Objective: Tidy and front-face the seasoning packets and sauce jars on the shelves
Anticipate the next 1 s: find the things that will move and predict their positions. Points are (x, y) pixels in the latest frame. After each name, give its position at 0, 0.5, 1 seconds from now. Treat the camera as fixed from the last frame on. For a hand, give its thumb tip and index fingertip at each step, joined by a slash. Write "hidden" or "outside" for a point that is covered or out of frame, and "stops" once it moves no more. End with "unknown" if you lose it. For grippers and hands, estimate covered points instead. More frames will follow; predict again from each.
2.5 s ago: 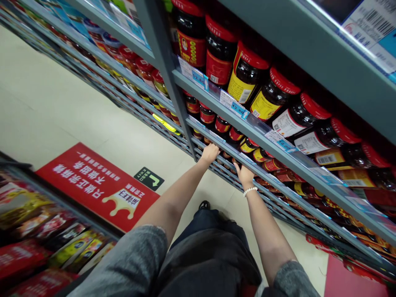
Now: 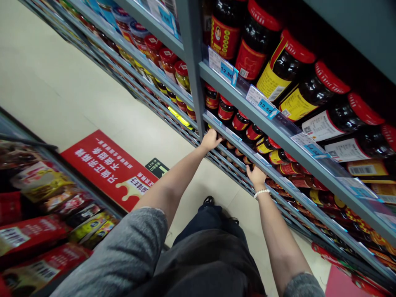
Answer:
left hand: (221, 138)/(219, 128) (219, 140)/(216, 127) (212, 131)/(213, 131)

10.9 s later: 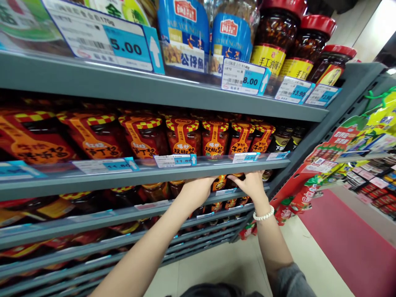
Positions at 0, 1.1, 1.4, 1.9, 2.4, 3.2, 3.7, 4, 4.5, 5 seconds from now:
chili sauce jar with orange and green label: hidden hidden hidden hidden hidden (176, 188) (180, 188) (176, 189) (167, 187) (163, 187)
left hand: (208, 180)/(220, 172) (205, 179)/(192, 173) (203, 181)/(199, 172) (204, 180)/(200, 184) unknown
right hand: (231, 175)/(236, 165) (220, 182)/(229, 175) (213, 183)/(219, 174) (215, 178)/(222, 173) (216, 185)/(222, 175) (194, 182)/(204, 175) (198, 181)/(207, 175) (194, 184)/(205, 177) (154, 187)/(156, 176) unknown

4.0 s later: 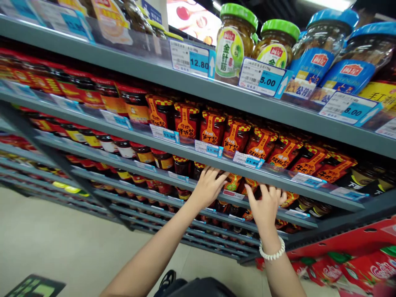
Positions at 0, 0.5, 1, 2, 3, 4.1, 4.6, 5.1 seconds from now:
chili sauce jar with orange and green label: (232, 183) (223, 178) (220, 177) (213, 173) hidden (170, 157) stops
red-lidded dark sauce jar with amber label: (144, 154) (144, 154) (144, 154) (144, 154) (144, 154) (137, 153) (136, 152) (134, 151)
left hand: (223, 181)/(229, 172) (205, 167)/(198, 161) (201, 165)/(198, 157) (193, 167)/(196, 163) (200, 168)/(197, 163) (157, 154)/(159, 149) (156, 153)/(159, 148) (175, 162)/(176, 157)
right hand: (247, 186)/(256, 183) (219, 175)/(221, 167) unknown

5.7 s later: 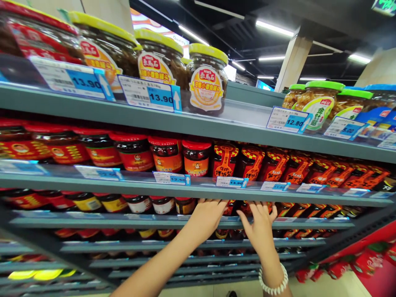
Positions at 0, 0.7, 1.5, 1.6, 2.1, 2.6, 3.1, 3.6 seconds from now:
left hand: (221, 207)/(229, 198) (209, 201)/(206, 193) (212, 200)/(208, 190) (211, 201)/(207, 190) (188, 199)/(180, 194) (186, 202)/(187, 194) (184, 200)/(185, 194) (180, 200)/(180, 196)
right hand: (241, 209)/(244, 201) (225, 202)/(230, 201) (223, 203)/(230, 202) (223, 203)/(230, 201) (210, 203)/(215, 200) (203, 201)/(211, 198) stops

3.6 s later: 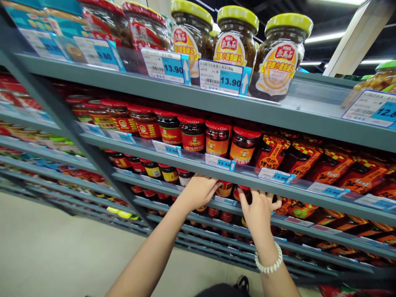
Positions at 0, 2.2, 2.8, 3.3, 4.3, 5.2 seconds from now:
red-lidded dark sauce jar: (243, 194) (220, 185) hidden hidden hidden hidden
left hand: (220, 184)/(219, 180) (184, 175)/(184, 171) (184, 171)/(185, 162) (186, 168)/(190, 162) (173, 169)/(169, 167) (161, 168)/(165, 163)
right hand: (242, 190)/(246, 186) (211, 204)/(213, 195) (195, 175)/(205, 174) (197, 179)/(208, 175) (190, 178)/(199, 174) (175, 169)/(187, 171)

